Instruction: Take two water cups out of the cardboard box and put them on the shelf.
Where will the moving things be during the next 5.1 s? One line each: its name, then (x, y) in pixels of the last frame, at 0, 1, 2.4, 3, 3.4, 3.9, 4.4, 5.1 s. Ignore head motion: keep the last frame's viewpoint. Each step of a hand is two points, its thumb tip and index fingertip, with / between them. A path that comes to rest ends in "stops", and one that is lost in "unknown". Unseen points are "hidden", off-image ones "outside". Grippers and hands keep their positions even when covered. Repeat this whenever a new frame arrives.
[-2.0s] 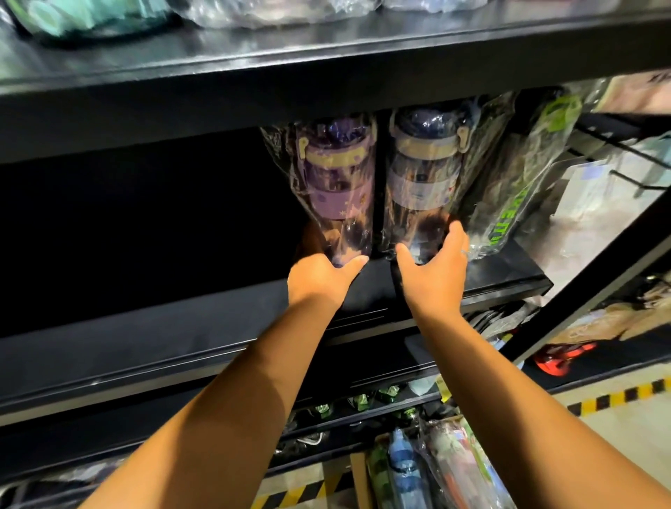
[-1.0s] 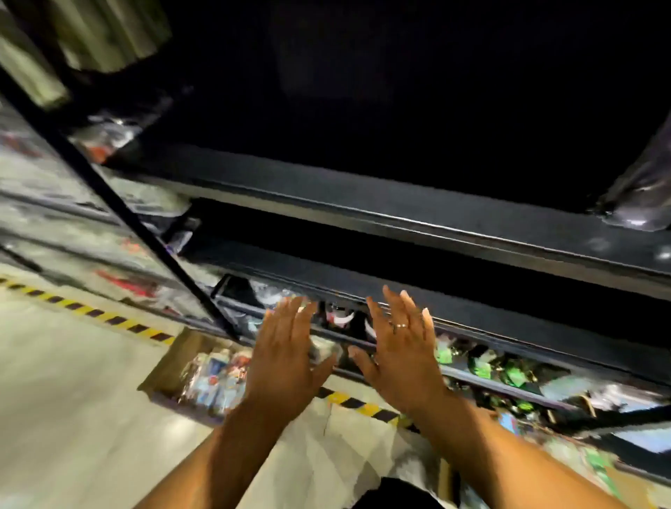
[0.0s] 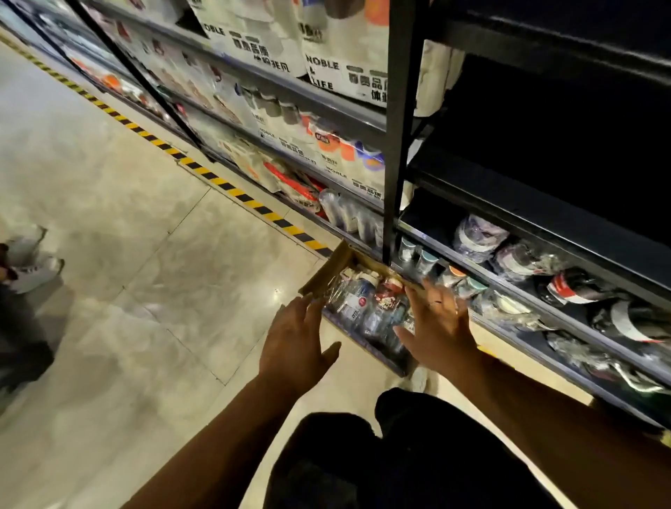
clear blue bottle with cream lid and red Water Bottle label: (355, 299) (360, 297) (350, 294) (418, 290) outside hidden hidden hidden
clear bottle with red lid and handle: (384, 307) (384, 307) (390, 318) (496, 374) outside hidden hidden hidden
left hand: (338, 351)/(318, 305) (363, 315)/(351, 299) (352, 308)/(355, 291) (419, 327)/(421, 282) outside unknown
right hand: (393, 321)/(410, 279) (375, 325)/(396, 320) (371, 314)/(393, 321) (439, 381)/(499, 370) outside unknown

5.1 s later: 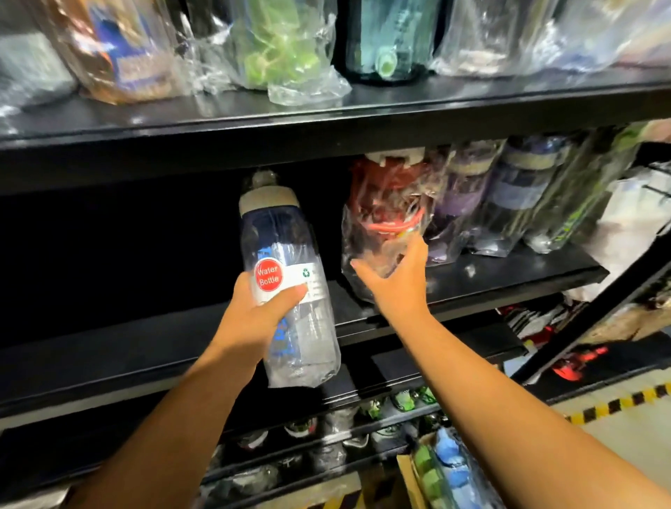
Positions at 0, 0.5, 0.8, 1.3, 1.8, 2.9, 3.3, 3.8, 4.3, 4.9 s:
clear blue bottle with cream lid and red Water Bottle label: (286, 281) (309, 273) (310, 272) (306, 241) (316, 235) (334, 214) stops
clear bottle with red lid and handle: (388, 222) (386, 211) (386, 209) (389, 213) (389, 210) (396, 202) stops
left hand: (300, 283)/(282, 277) (329, 279)/(311, 272) (326, 273)/(304, 266) (334, 242)/(318, 267) (357, 269)/(303, 267) (349, 288)/(295, 261) (255, 439)/(217, 404) outside outside outside
right hand: (355, 265)/(390, 245) (371, 260)/(395, 256) (370, 261)/(396, 261) (374, 269)/(403, 258) (377, 268)/(401, 261) (376, 294)/(409, 250) (296, 471)/(304, 398) outside outside outside

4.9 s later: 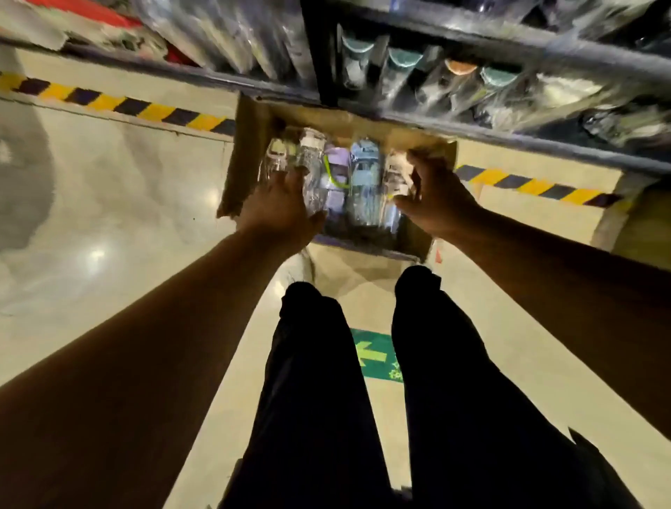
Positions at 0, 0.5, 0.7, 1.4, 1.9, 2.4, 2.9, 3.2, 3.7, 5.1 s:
light blue bottle: (365, 183) (362, 184) (364, 181) (345, 179) (324, 180) (322, 171) hidden hidden hidden hidden
left hand: (322, 210)/(298, 168) (330, 208)/(325, 180) (329, 204)/(322, 177) (360, 185)/(355, 183) (336, 189)/(325, 174) (336, 183)/(328, 169) unknown
right hand: (392, 200)/(409, 160) (356, 201)/(373, 187) (357, 200)/(385, 185) (332, 206)/(349, 190) (371, 200)/(399, 199) (365, 196)/(393, 193) unknown

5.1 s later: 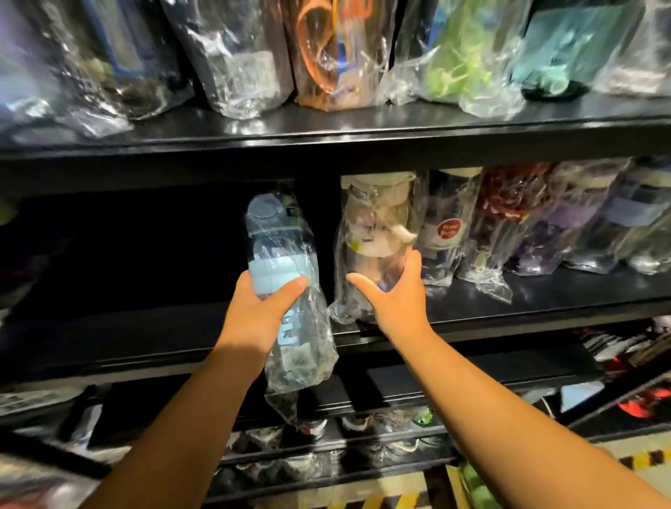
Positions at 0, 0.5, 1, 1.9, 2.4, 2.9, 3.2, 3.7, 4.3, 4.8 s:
light blue bottle: (286, 289) (286, 286) (282, 264) (300, 245) (297, 246) (300, 236) (304, 232) stops
clear bottle with cream lid and strap: (375, 244) (369, 235) (371, 232) (370, 229) (368, 230) (367, 227) (365, 226) (372, 226) (372, 226) hidden
left hand: (304, 277)/(287, 265) (304, 276)/(287, 268) (305, 235)/(288, 269) (321, 265)/(317, 267) (325, 262)/(300, 262) (323, 283)/(294, 292) (324, 280)/(295, 296) (322, 306)/(282, 285) (289, 472)/(248, 438) outside
right hand: (348, 276)/(385, 253) (354, 286)/(377, 282) (362, 277)/(383, 283) (362, 278)/(384, 285) (363, 279)/(384, 285) (363, 278)/(385, 285) (361, 277)/(384, 284) (361, 295)/(390, 276) (325, 472)/(314, 412) outside

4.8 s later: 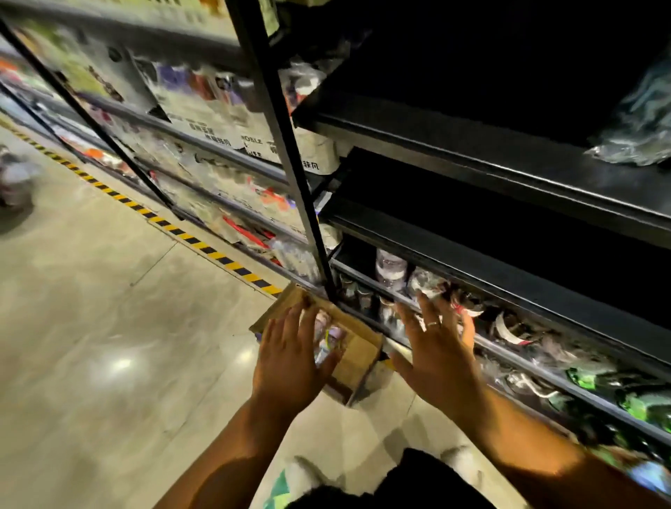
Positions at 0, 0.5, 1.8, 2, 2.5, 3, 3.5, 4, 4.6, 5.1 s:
purple bottle with green handle: (329, 344) (329, 344) (324, 351) (326, 348) (342, 360) (339, 353) (302, 303) (308, 253) (473, 127) (534, 49)
clear bottle with white lid and ring strap: (319, 327) (319, 327) (319, 327) (305, 332) (317, 339) (314, 333) (283, 283) (268, 212) (358, 108) (379, 62)
left hand: (339, 352)/(315, 311) (244, 339)/(240, 313) (297, 336)/(298, 330) (303, 341)/(302, 331) (322, 359)/(309, 335) (319, 346)/(310, 333) (275, 308)/(286, 288) (259, 259)/(273, 211) (359, 175)/(351, 74) (378, 101)/(375, 31)
right hand: (390, 355)/(404, 315) (300, 347)/(320, 313) (314, 351)/(319, 352) (312, 349)/(326, 352) (328, 359)/(347, 364) (325, 353)/(337, 358) (284, 305)/(299, 307) (281, 269)/(308, 250) (407, 165)/(465, 120) (467, 89)/(551, 44)

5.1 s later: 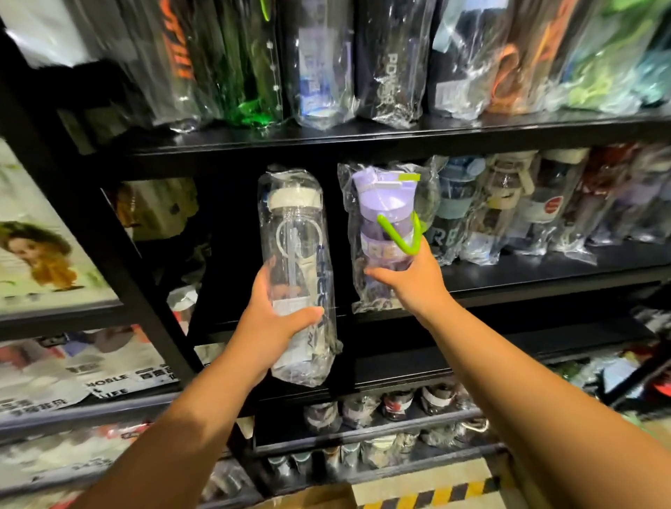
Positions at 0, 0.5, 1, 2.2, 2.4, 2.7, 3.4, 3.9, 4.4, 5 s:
purple bottle with green handle: (386, 237) (387, 224) (393, 219) (389, 219) (390, 218) (390, 218) (390, 209) hidden hidden hidden
clear bottle with white lid and ring strap: (299, 278) (305, 261) (319, 249) (312, 228) (312, 228) (331, 223) (332, 209) hidden hidden hidden
left hand: (324, 310)/(276, 255) (326, 285)/(283, 243) (336, 269)/(308, 245) (338, 274)/(298, 266) (336, 273)/(302, 271) (347, 263)/(319, 279) (326, 388)/(307, 350) outside/(253, 501) outside outside
right hand: (365, 271)/(392, 232) (366, 256)/(391, 243) (371, 263)/(398, 255) (376, 264)/(403, 264) (377, 264)/(403, 263) (378, 264)/(402, 261) (358, 375)/(373, 342) outside/(332, 492) outside outside

